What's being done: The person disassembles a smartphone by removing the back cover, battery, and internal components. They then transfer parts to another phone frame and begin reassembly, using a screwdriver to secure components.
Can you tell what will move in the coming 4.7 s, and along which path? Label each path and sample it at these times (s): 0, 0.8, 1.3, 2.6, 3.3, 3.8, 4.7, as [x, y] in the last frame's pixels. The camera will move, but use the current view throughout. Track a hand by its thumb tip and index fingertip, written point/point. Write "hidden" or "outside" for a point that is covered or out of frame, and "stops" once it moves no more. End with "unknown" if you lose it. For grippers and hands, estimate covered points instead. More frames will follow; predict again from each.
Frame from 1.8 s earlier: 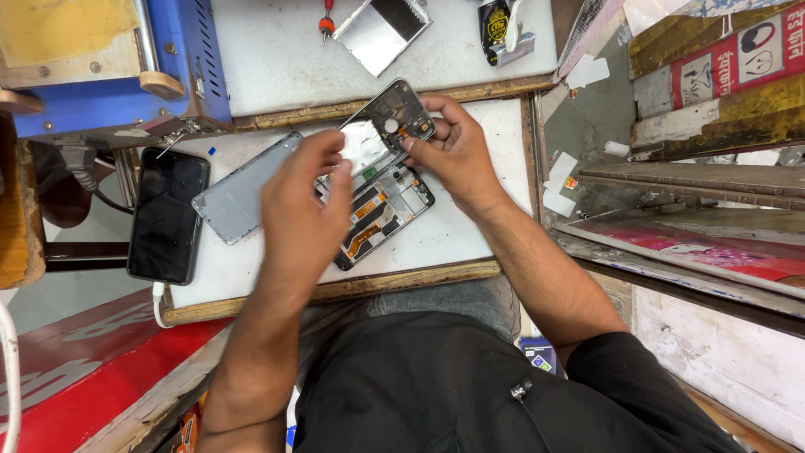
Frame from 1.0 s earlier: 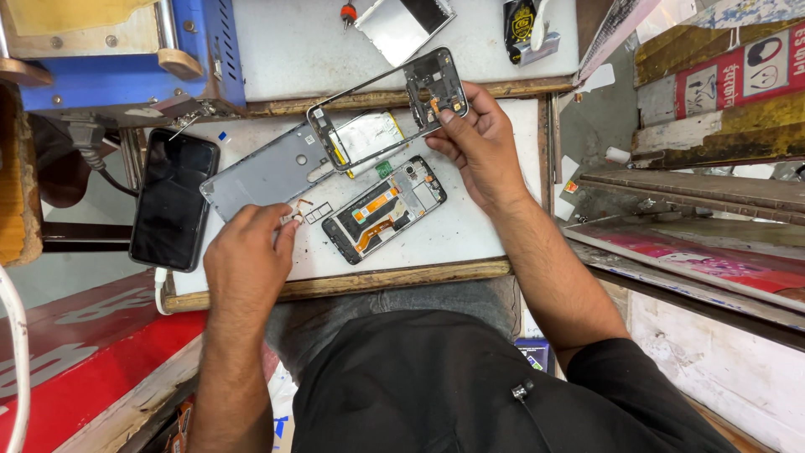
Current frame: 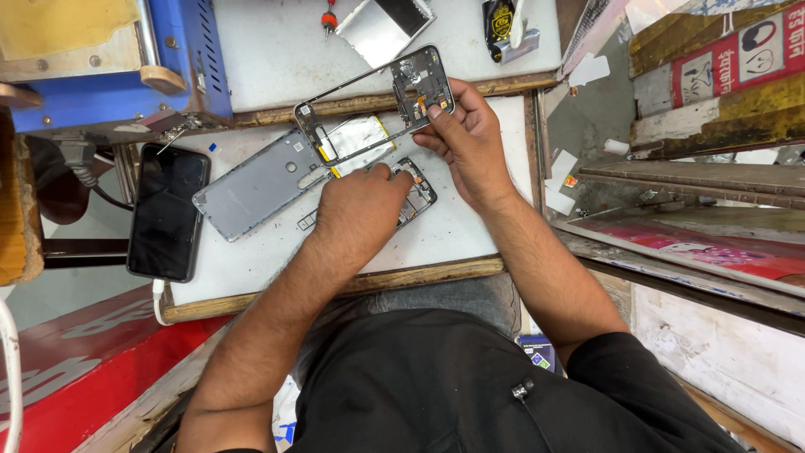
left hand: [388, 200]/[395, 187] [387, 178]/[390, 172] [385, 188]/[398, 175] [306, 233]/[296, 232] [308, 201]/[304, 193] [372, 239]/[375, 221] [344, 229]/[342, 206]

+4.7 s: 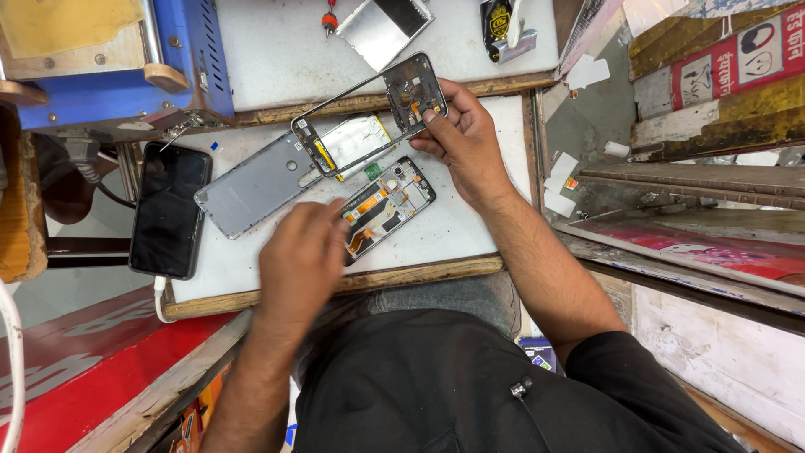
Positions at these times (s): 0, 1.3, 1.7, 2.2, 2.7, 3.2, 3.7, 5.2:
black phone mid-frame: [369, 116] [385, 91] [391, 88] [390, 89] [385, 93] stops
silver battery with yellow edge: [353, 145] [283, 166] [306, 161] [273, 163] [282, 182] [272, 197] [362, 238] [370, 211]
left hand: [343, 224]/[341, 201] [281, 169]/[252, 142] [314, 160]/[299, 153] [285, 164]/[260, 130] [278, 169]/[280, 151] [212, 192]/[244, 142] [384, 253]/[360, 206] [387, 250]/[375, 229]
right hand: [429, 113]/[425, 86] [446, 97]/[447, 71] [451, 97]/[452, 68] [452, 95]/[453, 68] [444, 99]/[447, 72] stops

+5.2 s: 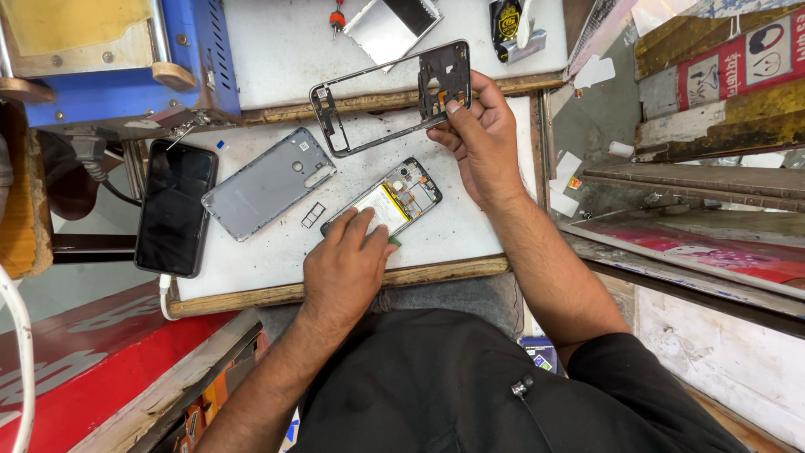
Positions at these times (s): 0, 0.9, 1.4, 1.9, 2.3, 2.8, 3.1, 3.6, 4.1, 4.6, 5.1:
black phone mid-frame: [390, 98] [370, 126] [352, 146] [351, 159] [347, 172] [350, 170] [349, 170] [348, 172] [345, 172] [351, 173] [352, 172]
left hand: [394, 252]/[382, 230] [331, 212]/[327, 204] [311, 203]/[292, 174] [314, 212]/[298, 195] [315, 217]/[280, 174] [310, 213]/[294, 174] [306, 212]/[297, 177] [298, 208]/[292, 178] [306, 228]/[292, 219] [283, 235]/[276, 239] [405, 194]/[421, 181]
right hand: [452, 104]/[453, 79] [431, 119]/[426, 93] [409, 140]/[400, 112] [406, 137]/[403, 110] [401, 147]/[400, 125] [408, 133]/[399, 119] [413, 135]/[398, 116] [404, 142]/[396, 121] [403, 141]/[394, 122] [406, 141]/[399, 120] [409, 141]/[401, 120]

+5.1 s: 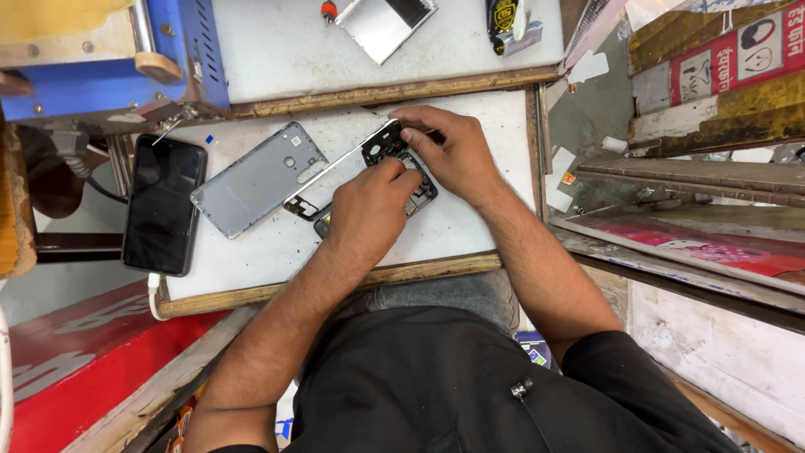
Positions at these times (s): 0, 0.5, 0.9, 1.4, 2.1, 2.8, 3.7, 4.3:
left hand: [400, 190]/[417, 176] [397, 195]/[413, 181] [235, 196]/[230, 180] [268, 205]/[264, 192] [322, 181]/[315, 193] [295, 215]/[288, 212] [282, 230]/[274, 228] [290, 237]/[284, 233]

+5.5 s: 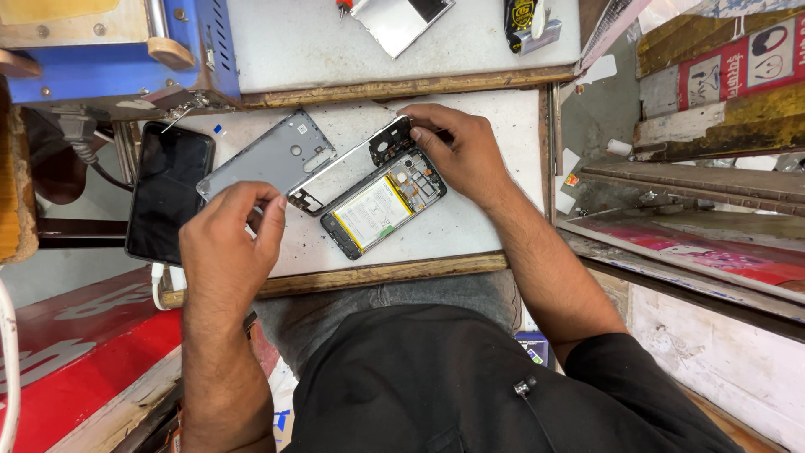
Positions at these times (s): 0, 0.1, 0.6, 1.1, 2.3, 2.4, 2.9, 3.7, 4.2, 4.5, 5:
black phone mid-frame: [351, 164] [351, 163] [350, 165] [350, 165] [377, 197] [379, 200] [382, 207] [379, 205] stops
left hand: [282, 199]/[270, 198] [284, 206]/[273, 203] [285, 215]/[280, 205] [285, 201]/[276, 179] [327, 236]/[327, 214] [336, 250]/[335, 224] [356, 270]/[350, 242] [379, 254]/[364, 209] [377, 249]/[363, 206] [379, 250]/[363, 203] [382, 248]/[352, 187]
right hand: [414, 134]/[406, 112] [414, 133]/[405, 112] [411, 134]/[403, 113] [414, 135]/[406, 115] [434, 168]/[419, 149] [440, 181]/[424, 158] [436, 217]/[429, 180] [429, 206]/[431, 180] [428, 205]/[430, 178] [417, 205]/[414, 166] [413, 208]/[407, 164]

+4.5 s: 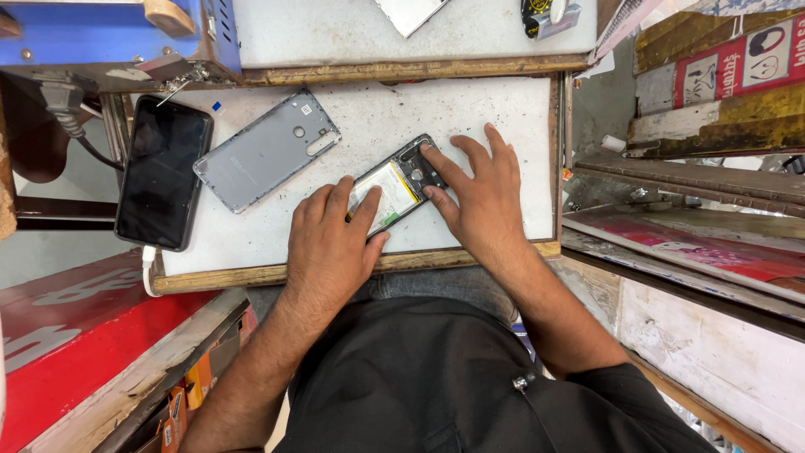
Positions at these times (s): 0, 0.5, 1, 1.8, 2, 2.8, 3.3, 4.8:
black phone mid-frame: [386, 189] [388, 187] [396, 191] [410, 196] [403, 193] [378, 197] [377, 184] [418, 137]
silver battery with yellow edge: [385, 194] [385, 194] [389, 202] [407, 216] [398, 211] [374, 202] [368, 195] [420, 130]
opened phone body with circuit board: [387, 191] [387, 191] [396, 193] [411, 193] [403, 188] [379, 194] [378, 178] [417, 137]
left hand: [386, 239]/[372, 189] [390, 237]/[362, 171] [399, 212]/[373, 177] [414, 194]/[405, 195] [400, 191]/[394, 181] [362, 208]/[354, 202] [336, 190]/[327, 181] [441, 217]/[417, 209]
right hand: [427, 193]/[426, 152] [423, 195]/[419, 149] [427, 201]/[434, 145] [436, 183]/[430, 173] [439, 161]/[430, 153] [401, 194]/[402, 178] [390, 178]/[385, 163] [429, 67]/[408, 92]

